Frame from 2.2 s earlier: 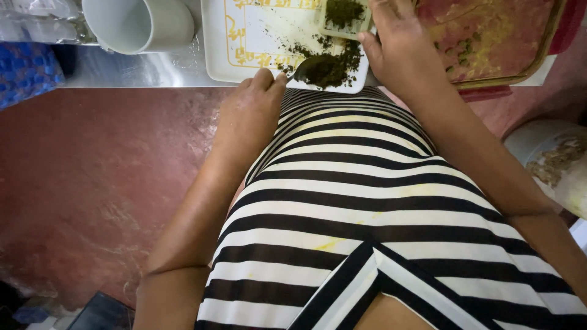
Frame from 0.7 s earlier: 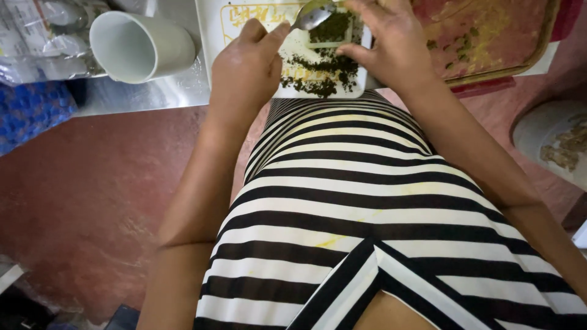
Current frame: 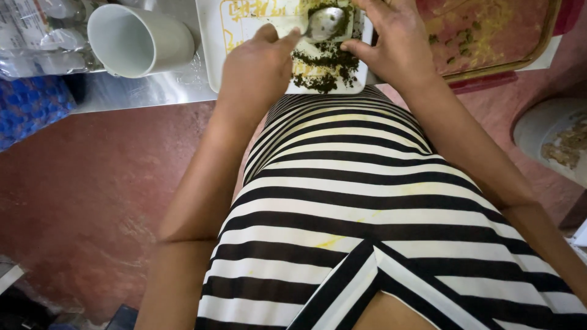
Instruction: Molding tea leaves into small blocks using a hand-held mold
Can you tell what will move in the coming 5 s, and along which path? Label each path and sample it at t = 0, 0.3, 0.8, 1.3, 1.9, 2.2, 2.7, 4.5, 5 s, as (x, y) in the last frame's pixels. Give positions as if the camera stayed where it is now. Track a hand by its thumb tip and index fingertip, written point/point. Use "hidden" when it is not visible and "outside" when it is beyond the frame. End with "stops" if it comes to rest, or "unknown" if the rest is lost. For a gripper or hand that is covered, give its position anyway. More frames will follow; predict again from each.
metal spoon: (321, 27) (291, 51) (329, 66) (322, 21) (326, 20) (322, 25) (319, 19) (307, 27) (309, 20)
left hand: (281, 55)/(293, 28) (254, 81)/(267, 58) (297, 90)/(311, 68) (273, 45)/(297, 16) (291, 49)/(306, 26) (287, 52)/(301, 27) (279, 48)/(291, 40) (271, 55)/(284, 43) (278, 44)/(294, 31)
right hand: (343, 47)/outside (357, 54)/(363, 30) (339, 62)/(350, 54) (356, 31)/(365, 19) (345, 43)/outside (340, 43)/(348, 14) (338, 40)/(330, 25) (335, 47)/(323, 11) unknown

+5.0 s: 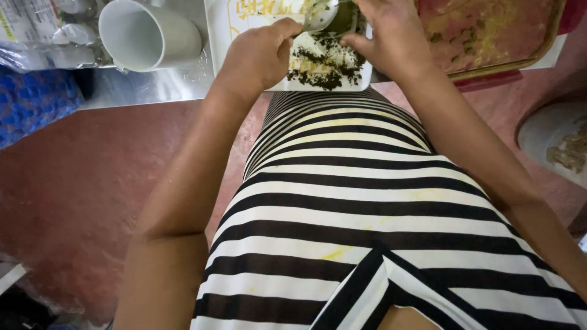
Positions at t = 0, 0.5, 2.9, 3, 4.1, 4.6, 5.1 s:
metal spoon: (315, 18) (329, 21) (330, 24) (332, 26) (311, 32) (313, 32) (316, 37)
left hand: (284, 42)/(299, 29) (290, 47)/(314, 29) (288, 60)/(313, 32) (290, 60)/(315, 29) (262, 54)/(295, 28) (264, 57)/(299, 34) (264, 60)/(299, 36)

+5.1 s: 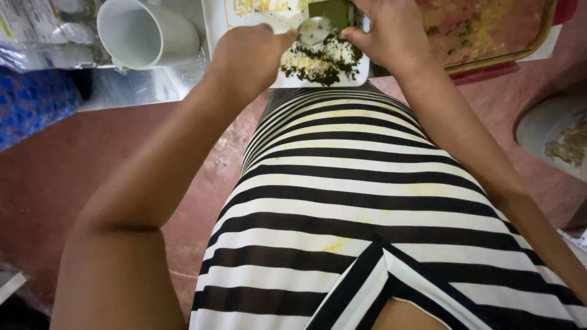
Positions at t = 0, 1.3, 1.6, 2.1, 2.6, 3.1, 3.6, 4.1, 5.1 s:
metal spoon: (310, 32) (292, 48) (294, 40) (303, 23) (317, 23) (321, 31) (312, 20) (314, 23) (307, 22)
small square pale plastic mold: (330, 15) (322, 32) (328, 20) (332, 26) stops
left hand: (259, 56)/(294, 32) (256, 87)/(272, 58) (256, 84)/(273, 52) (265, 70)/(280, 38) (280, 67)/(295, 34) (275, 72)/(298, 40) (271, 67)/(288, 29) (283, 64)/(290, 29) (282, 57)/(288, 32)
right hand: (343, 34)/outside (364, 43)/(333, 32) (348, 33)/(338, 14) (351, 27)/(350, 6) (349, 27)/(348, 15) (352, 19)/(346, 12) (351, 21)/(349, 15) (349, 22)/(352, 23) (355, 17)/(356, 10)

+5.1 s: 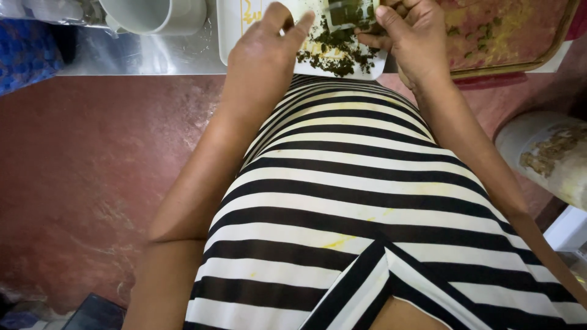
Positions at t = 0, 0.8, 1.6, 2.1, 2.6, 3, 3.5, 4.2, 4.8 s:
metal spoon: (330, 6) hidden hidden (340, 21) (335, 22) (322, 26) (314, 13) hidden hidden
left hand: (298, 41)/(309, 14) (277, 44)/(301, 8) (290, 43)/(318, 6) (313, 33)/(321, 11) (310, 22)/(312, 10) (290, 41)/(300, 24) (269, 52)/(289, 19) (265, 58)/(292, 13) (271, 59)/(293, 19)
right hand: (378, 8)/(380, 0) (377, 10)/(380, 2) (375, 5)/(378, 4) outside/(382, 4) outside/(378, 2) outside/(379, 8) outside (371, 9)/outside (375, 15)/outside

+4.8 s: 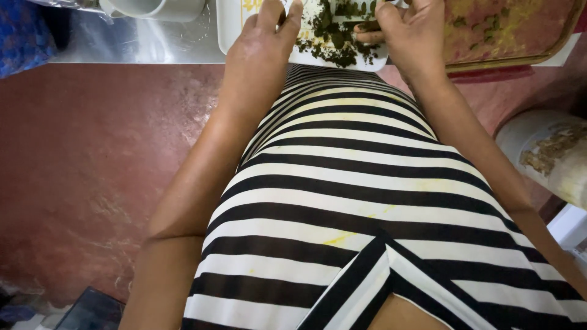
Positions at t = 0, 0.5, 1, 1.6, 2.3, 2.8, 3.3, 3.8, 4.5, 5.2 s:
metal spoon: hidden hidden (327, 7) (333, 12) (305, 12) (285, 13) (316, 15) (315, 15) (316, 8) (338, 10)
left hand: (272, 48)/(295, 6) (261, 52)/(297, 3) (273, 52)/(299, 18) (280, 47)/(308, 17) (254, 34)/outside (276, 28)/(292, 0) (279, 46)/(293, 17) (274, 45)/(292, 18) (267, 47)/(293, 16) (303, 32)/(322, 4)
right hand: (379, 3)/outside (382, 7)/outside (381, 5)/outside (383, 2)/outside (379, 4)/outside (364, 4)/outside (365, 8)/outside (361, 11)/outside (380, 7)/outside (378, 14)/outside

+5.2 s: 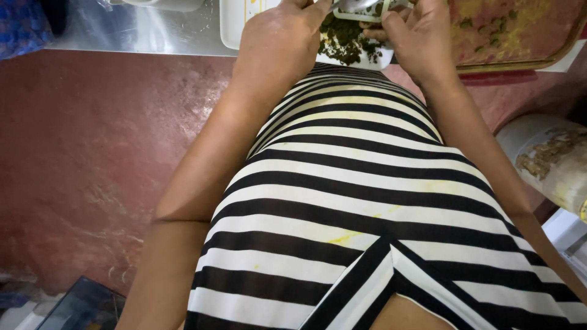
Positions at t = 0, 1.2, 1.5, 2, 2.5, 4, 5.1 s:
metal spoon: (345, 5) (314, 3) (323, 4) (321, 6) (313, 29) (303, 38) (303, 38)
small square pale plastic mold: (360, 9) (362, 5) (367, 3) (357, 2) (347, 1) outside (263, 1)
left hand: (307, 26)/outside (260, 32)/(284, 5) (278, 30)/(296, 10) (281, 34)/(293, 9) (294, 46)/(292, 37) (254, 15)/(245, 32) (253, 0)/(248, 23)
right hand: (385, 11)/outside (394, 2)/outside outside (377, 1)/outside (366, 1)/outside outside outside

